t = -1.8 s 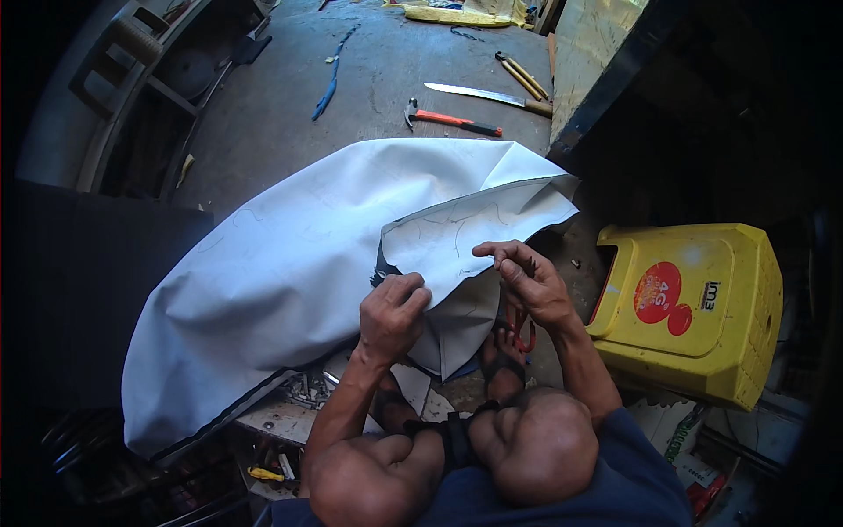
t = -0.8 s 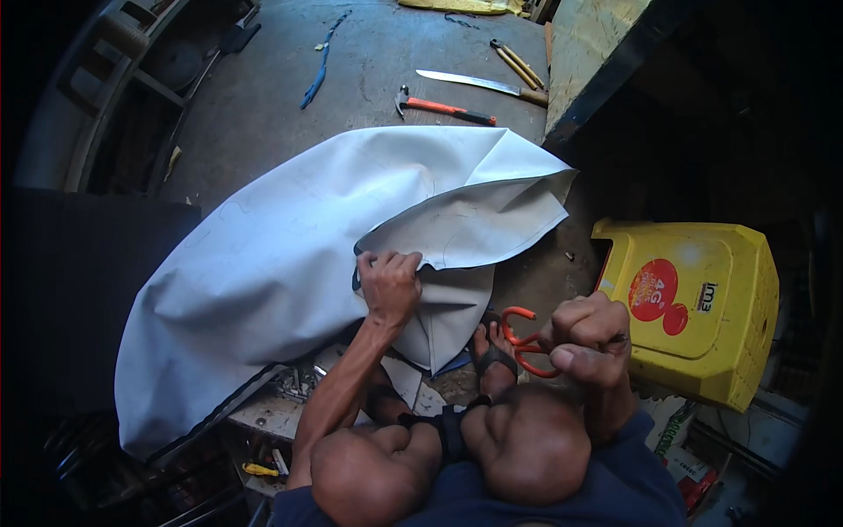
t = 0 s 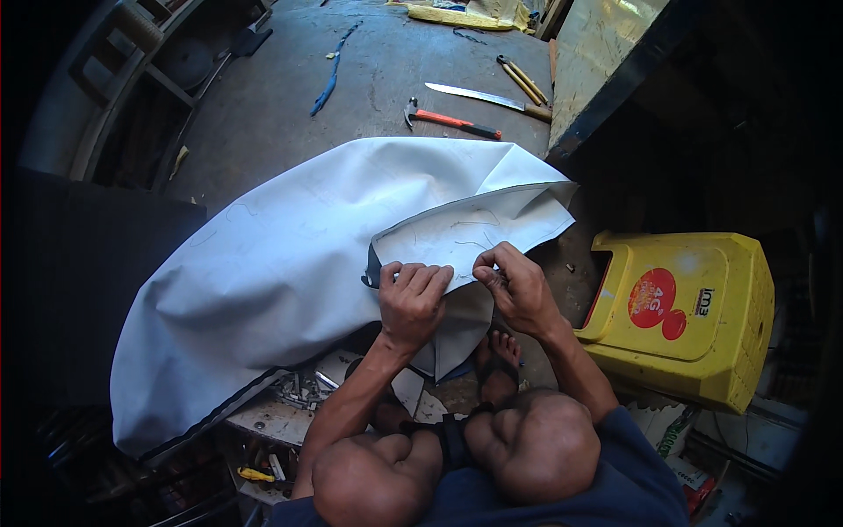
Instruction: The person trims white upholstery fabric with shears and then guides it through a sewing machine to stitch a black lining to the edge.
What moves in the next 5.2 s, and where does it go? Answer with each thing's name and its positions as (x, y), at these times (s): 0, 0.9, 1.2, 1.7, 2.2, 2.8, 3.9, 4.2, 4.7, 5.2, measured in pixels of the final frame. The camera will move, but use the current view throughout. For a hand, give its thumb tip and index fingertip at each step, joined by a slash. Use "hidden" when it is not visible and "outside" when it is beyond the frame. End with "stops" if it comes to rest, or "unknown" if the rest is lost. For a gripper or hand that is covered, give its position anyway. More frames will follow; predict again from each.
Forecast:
orange-handled shears: hidden (531, 347) (529, 357) (541, 330) (491, 331) (490, 330) (512, 286) (515, 289) (514, 281) (488, 270)
left hand: (435, 290)/(449, 269) (453, 291)/(453, 275) (450, 293)/(452, 286) (446, 283)/(445, 280) (447, 279)/(445, 275) (446, 283)/(444, 279) (447, 294)/(443, 291) (442, 281)/(434, 277) (463, 304)/(460, 294) (445, 284)/(447, 279)
right hand: (476, 274)/(479, 268) (515, 303)/(511, 309) (522, 338)/(513, 353) (543, 322)/(524, 314) (510, 310)/(468, 339) (513, 301)/(464, 335) (487, 282)/(500, 277) (494, 285)/(505, 279) (492, 278)/(503, 272) (459, 283)/(482, 256)

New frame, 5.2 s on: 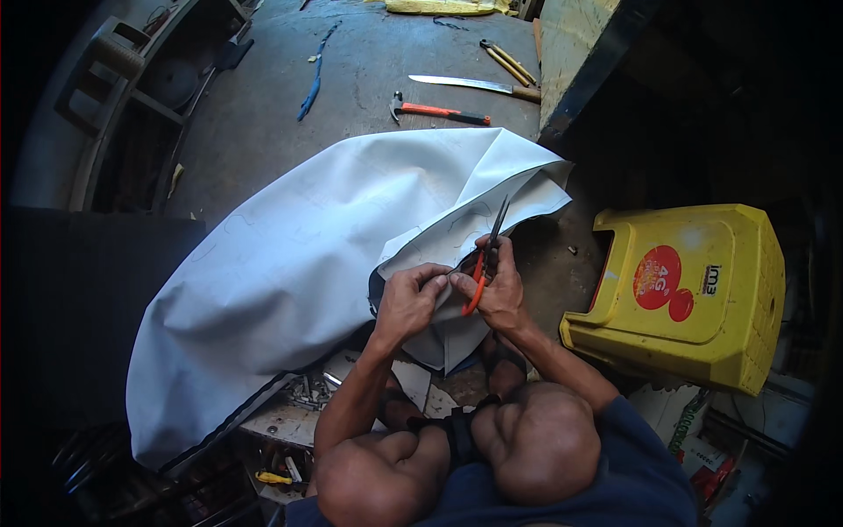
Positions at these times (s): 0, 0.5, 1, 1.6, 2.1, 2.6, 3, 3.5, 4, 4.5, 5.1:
white upholstery fabric with black lining: (332, 261) (332, 259) (328, 261) (328, 257) (327, 259) (325, 258) (319, 254) (259, 297) (237, 324) (279, 283) (325, 256)
orange-handled shears: (485, 260) (476, 262) (496, 269) (466, 244) (457, 273) (447, 267) (516, 259) (525, 309) stops
left hand: (441, 277)/(444, 272) (441, 278)/(444, 271) (429, 272)/(436, 261) (442, 253)/(450, 239) (406, 225)/(406, 223) (406, 232)/(405, 227) (357, 246)/(367, 249) (283, 332)/(281, 325) (166, 466)/(163, 470) (193, 348)/(178, 354) (374, 321)/(352, 295)
right hand: (455, 275)/(478, 246) (455, 272)/(470, 247) (477, 276)/(483, 254) (454, 259)/(456, 231) (458, 259)/(440, 283) (450, 243)/(426, 275) (500, 264)/(503, 260) (554, 273)/(564, 253) (424, 264)/(399, 237) (487, 189)/(484, 196) (469, 273)/(457, 259)

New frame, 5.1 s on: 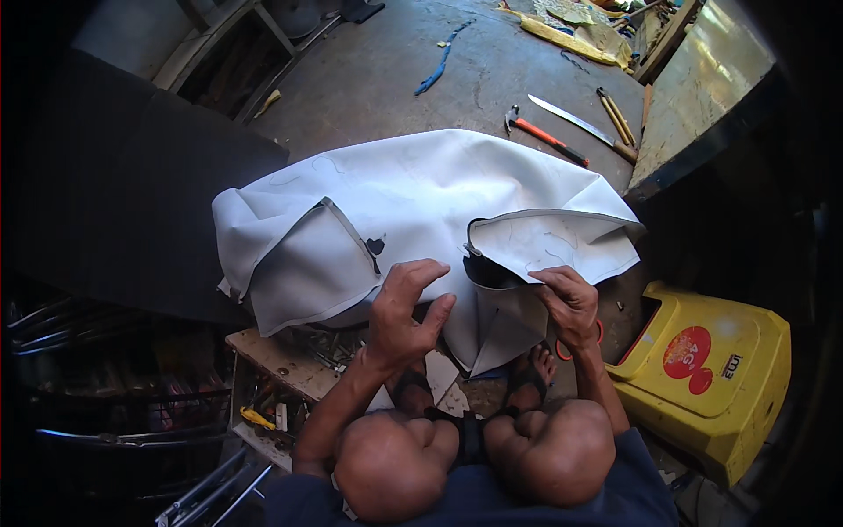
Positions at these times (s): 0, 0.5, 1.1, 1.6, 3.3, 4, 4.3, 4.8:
white upholstery fabric with black lining: (419, 224) (440, 217) (403, 228) (407, 228) (391, 230) (353, 238) (351, 238) (344, 240)
left hand: (450, 300)/(444, 268) (486, 307)/(490, 296) (394, 285)/(370, 266) (393, 286)/(387, 279) (402, 298)/(399, 291) (354, 300)/(347, 288) (372, 305)/(362, 293) (376, 313)/(367, 307)
right hand: (540, 289)/(535, 272) (585, 252)/(578, 241) (472, 250)/(474, 238) (485, 272)/(495, 261) (447, 281)/(438, 261) (388, 289)/(380, 276) (396, 294)/(398, 282) (404, 306)/(405, 279)

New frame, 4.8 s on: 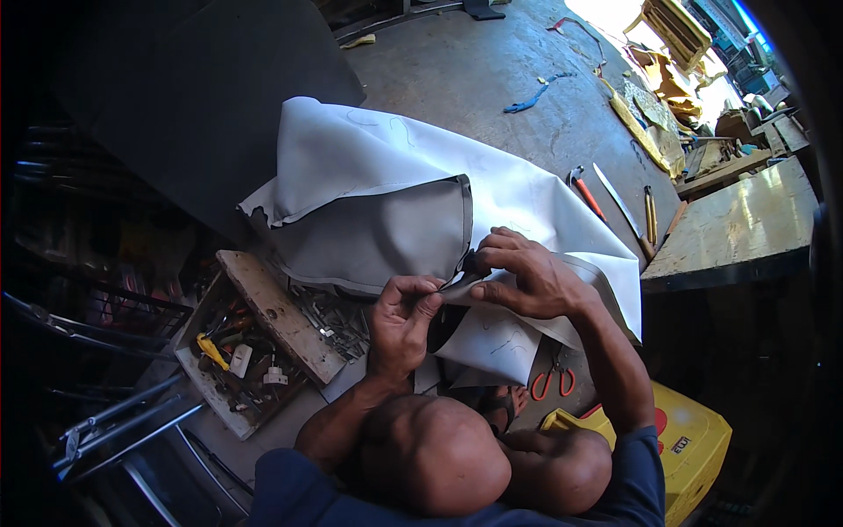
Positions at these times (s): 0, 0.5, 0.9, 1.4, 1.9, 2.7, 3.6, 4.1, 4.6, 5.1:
white upholstery fabric with black lining: (441, 213) (410, 219) (400, 222) (396, 224) (388, 225) (380, 228) (385, 223) (433, 234) (436, 229) (437, 226)
left hand: (438, 297)/(431, 287) (383, 331)/(375, 324) (358, 320)/(349, 311) (371, 315)/(362, 306) (378, 318)/(370, 310) (396, 315)/(390, 307) (421, 291)/(415, 281) (424, 282)/(417, 273) (425, 282)/(419, 274) (445, 272)/(437, 264)
right hand: (474, 301)/(475, 277) (439, 301)/(432, 296) (413, 300)/(426, 287) (419, 286)/(425, 267) (425, 284)/(425, 274) (427, 282)/(428, 270) (429, 280)/(431, 266) (564, 378)/(566, 381) (467, 412)/(469, 409) (465, 431)/(468, 426)

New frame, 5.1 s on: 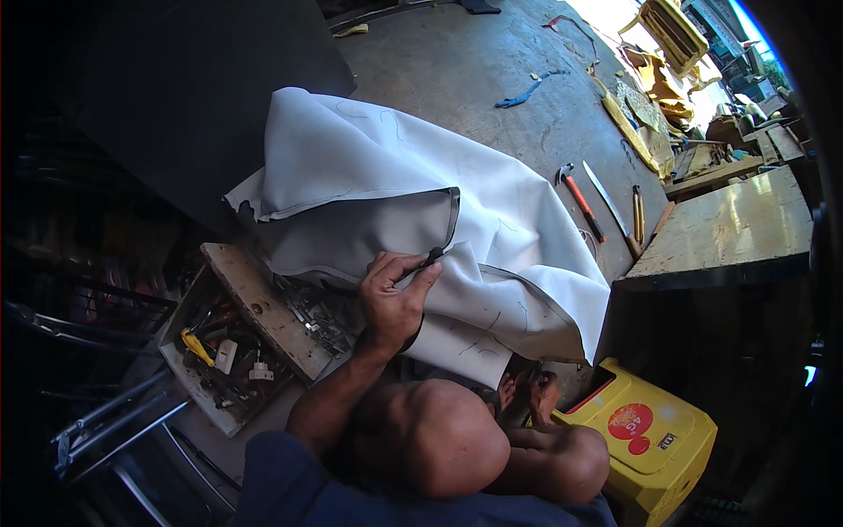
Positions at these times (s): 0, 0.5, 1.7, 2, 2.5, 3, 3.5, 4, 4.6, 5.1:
white upholstery fabric with black lining: (428, 221) (408, 219) (382, 208) (380, 208) (380, 209) (383, 209) (386, 211) (447, 233) (469, 249) (460, 235)
orange-handled shears: (539, 379) (548, 388) (441, 226) (433, 231) (433, 235) (431, 241) (537, 232) (596, 359) (608, 373) (548, 328)
left hand: (435, 268)/(427, 260) (446, 268)/(439, 259) (447, 278)/(441, 263) (448, 285)/(444, 264) (449, 288)/(443, 265) (447, 290)/(444, 267) (439, 280)/(427, 257) (426, 296)/(429, 288) (472, 339)/(464, 328) (405, 322)/(399, 316)
right hand: (451, 426)/(454, 420) (534, 421)/(537, 412) (491, 266)/(472, 243) (487, 262)/(472, 240) (481, 254)/(474, 236) (478, 250)/(476, 234) (542, 247)/(538, 212) (572, 369)/(578, 374) (536, 413)/(544, 413) (543, 335)/(552, 319)

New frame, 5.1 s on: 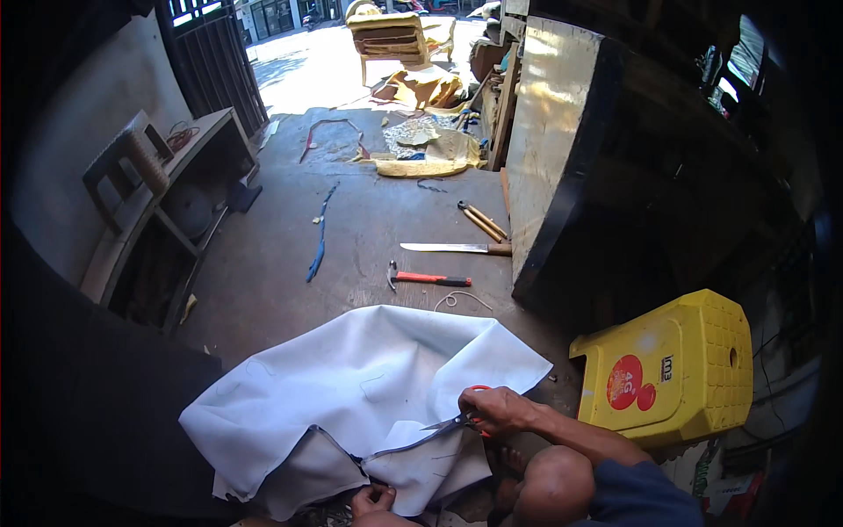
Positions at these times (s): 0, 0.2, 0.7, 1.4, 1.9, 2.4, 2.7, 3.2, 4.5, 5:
white upholstery fabric with black lining: (362, 402) (361, 385) hidden hidden outside outside (681, 6) (711, 36) (705, 75) (679, 120)
orange-handled shears: (462, 416) (445, 387) hidden (730, 64) (738, 147) (749, 140) stops
left hand: (383, 485)/(377, 485) (352, 469)/(347, 471) unknown
right hand: (471, 418)/(465, 403) (458, 398)/(448, 383) unknown

